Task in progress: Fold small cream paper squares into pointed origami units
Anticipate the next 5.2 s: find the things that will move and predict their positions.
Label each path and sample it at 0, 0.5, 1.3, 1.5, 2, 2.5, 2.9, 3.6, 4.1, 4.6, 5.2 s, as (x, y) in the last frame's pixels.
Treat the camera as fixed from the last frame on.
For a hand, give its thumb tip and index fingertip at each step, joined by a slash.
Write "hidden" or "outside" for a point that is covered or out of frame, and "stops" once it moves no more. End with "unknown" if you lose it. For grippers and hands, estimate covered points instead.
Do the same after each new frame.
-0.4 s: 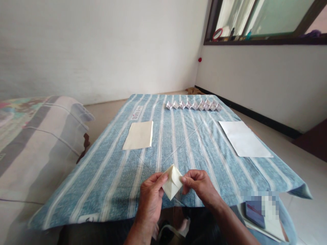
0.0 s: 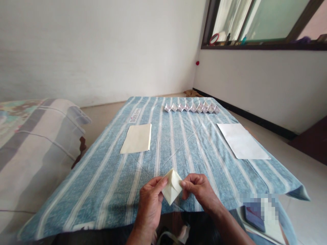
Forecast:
folded cream origami paper: (172, 186) (171, 186) (167, 188) (168, 188) (169, 181) (167, 180) (161, 183) (163, 182) (168, 185) (170, 185) (173, 186)
left hand: (168, 178)/(168, 181) (168, 177)/(168, 181) (164, 179)/(165, 182) (164, 179)/(165, 182) (163, 176)/(159, 167) (154, 174)/(159, 171) (156, 178)/(158, 172) (161, 182)/(164, 173) (168, 183)/(170, 175) stops
right hand: (180, 181)/(184, 191) (179, 180)/(183, 190) (177, 185)/(178, 192) (177, 185)/(179, 193) (176, 181)/(179, 189) (176, 187)/(175, 192) (168, 192)/(169, 194) (170, 192)/(171, 192) (179, 180)/(179, 179) (175, 178)/(177, 177) (180, 174)/(185, 179)

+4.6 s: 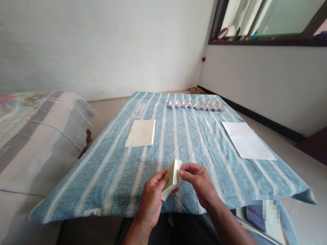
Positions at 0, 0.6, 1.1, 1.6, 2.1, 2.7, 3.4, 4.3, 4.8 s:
folded cream origami paper: (172, 179) (175, 180) (175, 182) (174, 182) (175, 181) (179, 179) (180, 179) (181, 183) (183, 179)
left hand: (173, 175)/(174, 169) (172, 175)/(174, 171) (173, 176)/(174, 173) (172, 175)/(172, 172) (173, 174)/(173, 172) (175, 176)/(172, 168) (177, 180)/(173, 170) (181, 184)/(177, 173) (182, 188)/(178, 174)
right hand: (178, 172)/(179, 172) (183, 169)/(187, 174) (184, 169)/(188, 174) (184, 170)/(188, 175) (185, 171)/(189, 176) (187, 168)/(191, 175) (186, 169)/(187, 171) (188, 170)/(192, 179) (191, 168)/(195, 177)

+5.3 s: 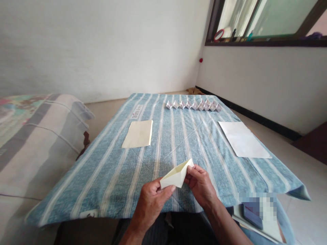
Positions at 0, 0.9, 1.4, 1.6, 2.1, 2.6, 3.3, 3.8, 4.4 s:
folded cream origami paper: (176, 176) (179, 178) (178, 178) (177, 177) (176, 176) (172, 173) (172, 169) (175, 173) (174, 174)
left hand: (176, 186)/(177, 181) (175, 188)/(176, 191) (175, 185)/(175, 193) (175, 185)/(175, 194) (173, 180)/(171, 172) (170, 178)/(169, 180) (172, 181)/(167, 167) (172, 184)/(171, 167) (170, 183)/(175, 178)
right hand: (188, 166)/(187, 171) (181, 178)/(183, 181) (193, 167)/(178, 182) (180, 181)/(177, 186) (179, 177)/(177, 184) (177, 176)/(179, 183) (177, 181)/(174, 177) (175, 183)/(174, 178) (181, 180)/(179, 177)

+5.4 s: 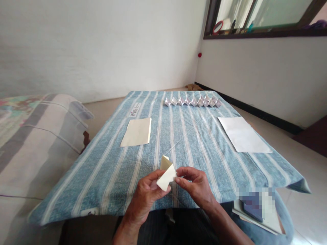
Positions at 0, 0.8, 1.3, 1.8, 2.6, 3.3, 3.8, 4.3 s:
left hand: (170, 187)/(170, 173) (165, 179)/(166, 171) (165, 180)/(166, 178) (164, 178)/(166, 176) (161, 177)/(163, 172) (161, 178)/(162, 174) stops

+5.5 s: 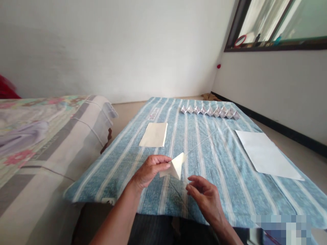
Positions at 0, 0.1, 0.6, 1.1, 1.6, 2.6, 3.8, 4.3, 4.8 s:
folded cream origami paper: (174, 166) (174, 162) (182, 144) (184, 136) (183, 134) (186, 128) stops
left hand: (171, 166)/(175, 163) (171, 161)/(175, 158) (179, 142)/(183, 142) (182, 133)/(185, 133) (180, 132)/(183, 131) (179, 125)/(181, 123) (182, 126)/(183, 127) stops
right hand: (186, 185)/(187, 182) (186, 180)/(187, 178) (193, 142)/(192, 143) (195, 126)/(195, 130) (190, 128)/(190, 129) (194, 125)/(195, 127) stops

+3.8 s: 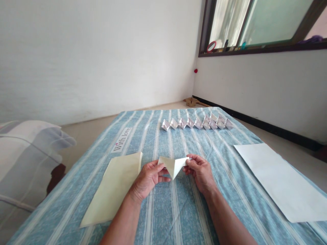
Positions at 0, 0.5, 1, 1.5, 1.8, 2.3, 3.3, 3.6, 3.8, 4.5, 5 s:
left hand: (167, 165)/(170, 163) (167, 165)/(169, 163) (167, 165)/(170, 163) (167, 166)/(169, 164) (166, 166)/(169, 164) (165, 165)/(168, 163) (165, 164)/(166, 162) (165, 164)/(167, 162) (166, 165)/(167, 162) (166, 164)/(168, 162) (163, 165)/(164, 167)

